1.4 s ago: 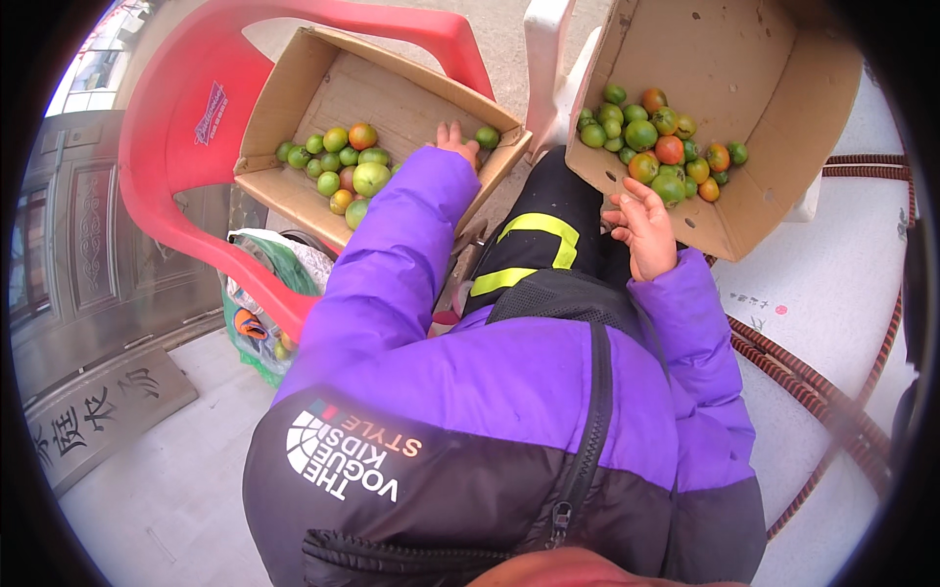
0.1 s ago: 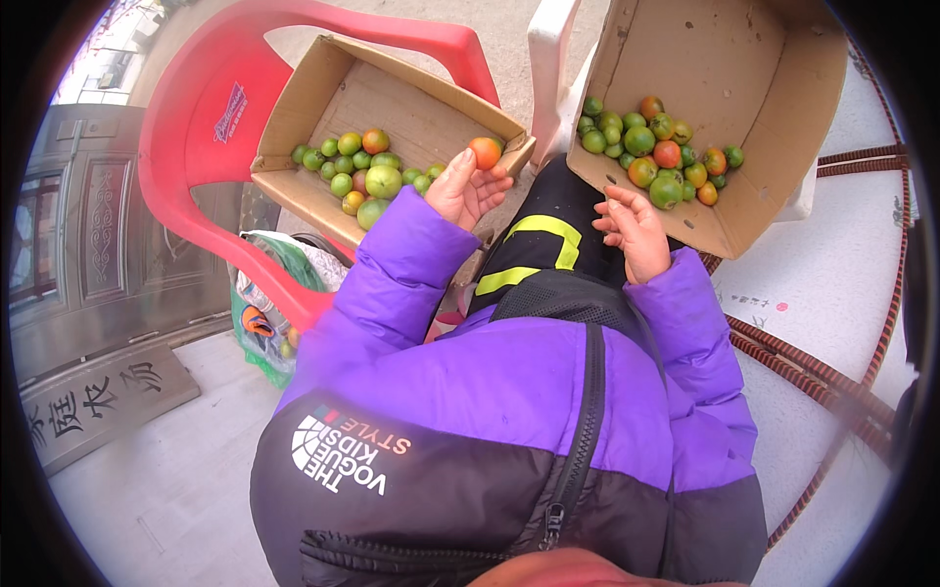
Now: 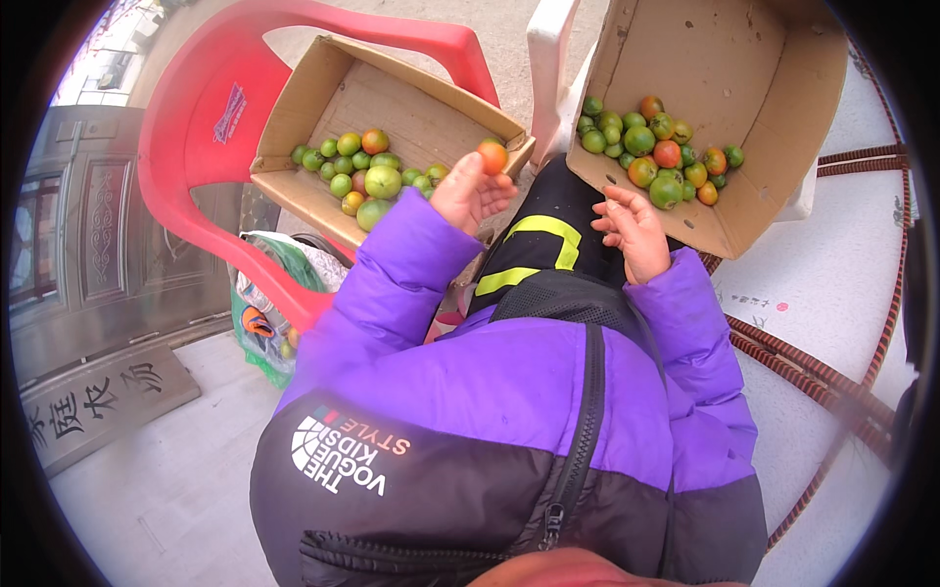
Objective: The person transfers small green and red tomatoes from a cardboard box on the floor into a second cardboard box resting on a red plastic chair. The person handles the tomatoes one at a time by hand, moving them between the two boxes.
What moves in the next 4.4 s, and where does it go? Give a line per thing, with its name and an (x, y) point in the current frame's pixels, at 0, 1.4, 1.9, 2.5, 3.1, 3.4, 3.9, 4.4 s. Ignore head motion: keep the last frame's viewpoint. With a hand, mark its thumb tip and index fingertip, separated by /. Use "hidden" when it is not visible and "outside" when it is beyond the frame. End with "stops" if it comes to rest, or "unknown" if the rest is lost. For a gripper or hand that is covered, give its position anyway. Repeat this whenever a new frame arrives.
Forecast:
green tomato: hidden (584, 227) (624, 87) (624, 87) hidden hidden hidden hidden
green tomato: (493, 145) (493, 145) (493, 152) (577, 234) hidden hidden hidden hidden
small yellow tomato: hidden (442, 211) (442, 211) (442, 211) (442, 211) (435, 202) (490, 182) (646, 170)
large pale green tomato: (383, 182) (383, 182) (383, 182) (383, 182) (383, 182) (383, 182) (517, 226) (560, 219)
left hand: (482, 162)/(499, 156) (572, 247)/(575, 215) (490, 164)/(487, 142) (573, 256)/(583, 213) (421, 254)/(425, 210) (439, 217)/(438, 177) (467, 159)/(519, 199) (529, 172)/(568, 195)
right hand: (610, 203)/(605, 192) (574, 233)/(565, 217) (627, 199)/(631, 190) (576, 233)/(568, 213) (626, 193)/(630, 177) (626, 197)/(628, 181) (584, 211)/(583, 186) (633, 176)/(640, 171)

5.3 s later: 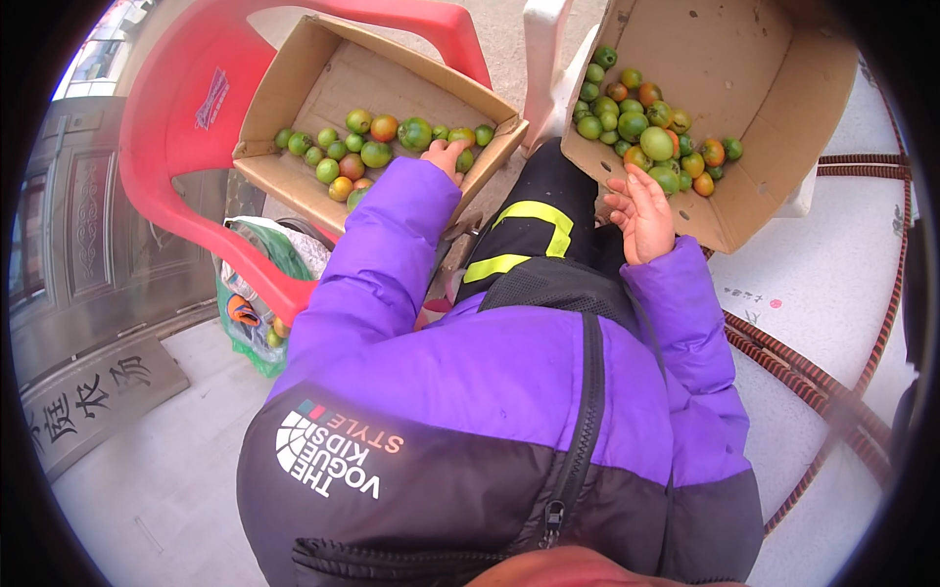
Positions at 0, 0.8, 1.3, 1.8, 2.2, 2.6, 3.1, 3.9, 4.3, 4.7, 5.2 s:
yellow-orange tomato: hidden (523, 161) (550, 171) (548, 174) (544, 192) hidden hidden hidden hidden hidden hidden
small orange-green tomato: (463, 136) (463, 136) (463, 136) (463, 136) (463, 136) (463, 136) (463, 136) (463, 136) (460, 120) (452, 91) (602, 207)
left hand: (460, 176)/(466, 144) (492, 142)/(552, 169) (521, 158)/(538, 181) (549, 204)/(540, 151) (555, 209)/(532, 174) (533, 227)/(517, 187) (487, 142)/(485, 125) (456, 143)/(447, 116) (456, 140)/(451, 113) (453, 112)/(435, 85) (583, 226)/(589, 178)
right hand: (634, 180)/(627, 170) (586, 189)/(583, 159) (568, 165)/(556, 153) (570, 163)/(553, 160) (566, 176)/(551, 180) (600, 168)/(585, 169) (606, 177)/(593, 177) unknown

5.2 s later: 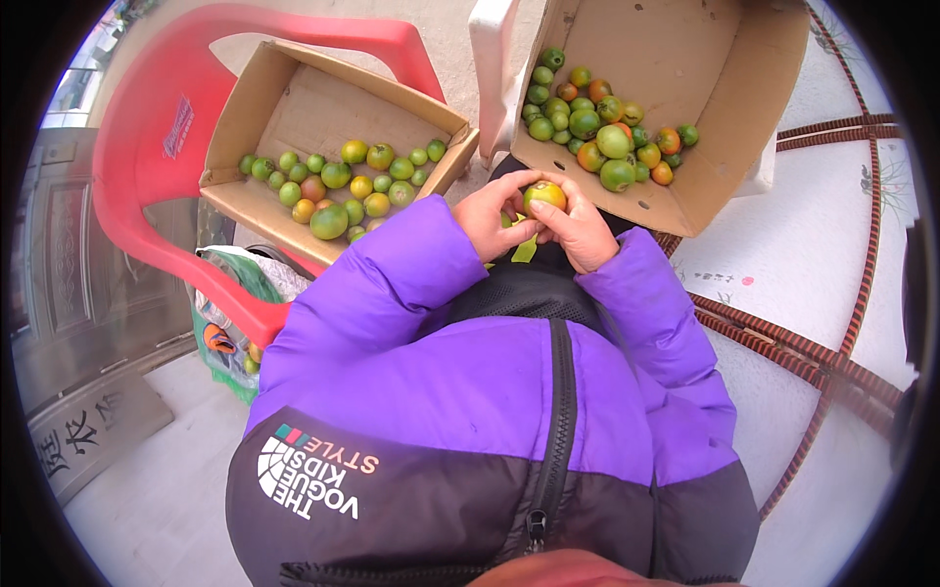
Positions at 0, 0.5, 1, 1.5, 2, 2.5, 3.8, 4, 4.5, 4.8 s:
large green tomato: hidden (532, 204) (655, 115) stops
small green tomato: (436, 150) (436, 150) (438, 149) (441, 148) (638, 168) hidden hidden hidden hidden hidden
small light green tomato: hidden hidden hidden hidden (517, 201) (587, 210) hidden hidden hidden hidden
red-orange tomato: hidden hidden hidden hidden hidden hidden (471, 112) (465, 91) (450, 59) (450, 59)
yellow-green tomato: hidden hidden hidden hidden hidden hidden hidden hidden (416, 155) (438, 157)
left hand: (538, 225)/(540, 177) (506, 165)/(523, 164) (429, 164)/(443, 140) (446, 166)/(445, 132) (525, 212)/(510, 153) (501, 198)/(510, 167) (460, 103)/(477, 116) (426, 109)/(436, 114) (422, 171)/(411, 140) (450, 182)/(435, 139)
right hand: (538, 199)/(538, 179) (529, 218)/(533, 181) (618, 176)/(606, 169) (565, 182)/(559, 175) (646, 171)/(637, 167) (587, 187)/(574, 185) (564, 190)/(552, 184) (568, 192)/(555, 187) (564, 193)/(552, 189) (543, 195)/(537, 184)

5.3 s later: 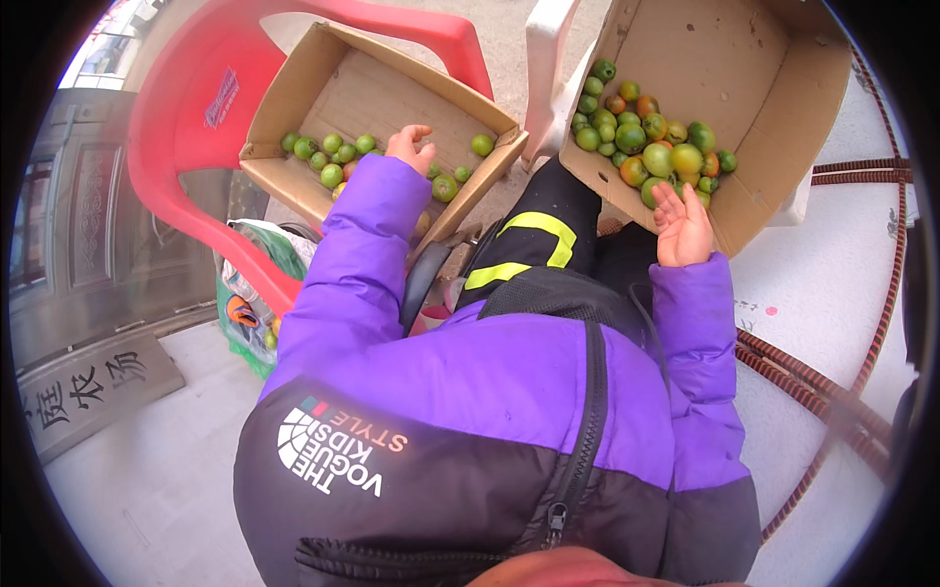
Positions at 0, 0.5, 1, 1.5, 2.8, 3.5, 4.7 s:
green tomato: (482, 145) (482, 148) (502, 153) (664, 182) hidden hidden hidden
yellow-green tomato: hidden hidden hidden hidden hidden (446, 172) (597, 95)
left hand: (436, 148)/(431, 129) (476, 161)/(481, 136) (507, 171)/(503, 144) (479, 152)/(484, 137) (487, 175)/(497, 158) (447, 183)/(453, 158) (456, 180)/(462, 161)
right hand: (678, 183)/(669, 175) (625, 199)/(622, 190) (602, 203)/(596, 193) (670, 192)/(662, 187) (640, 198)/(638, 186) (630, 200)/(627, 191) (616, 189)/(619, 177)

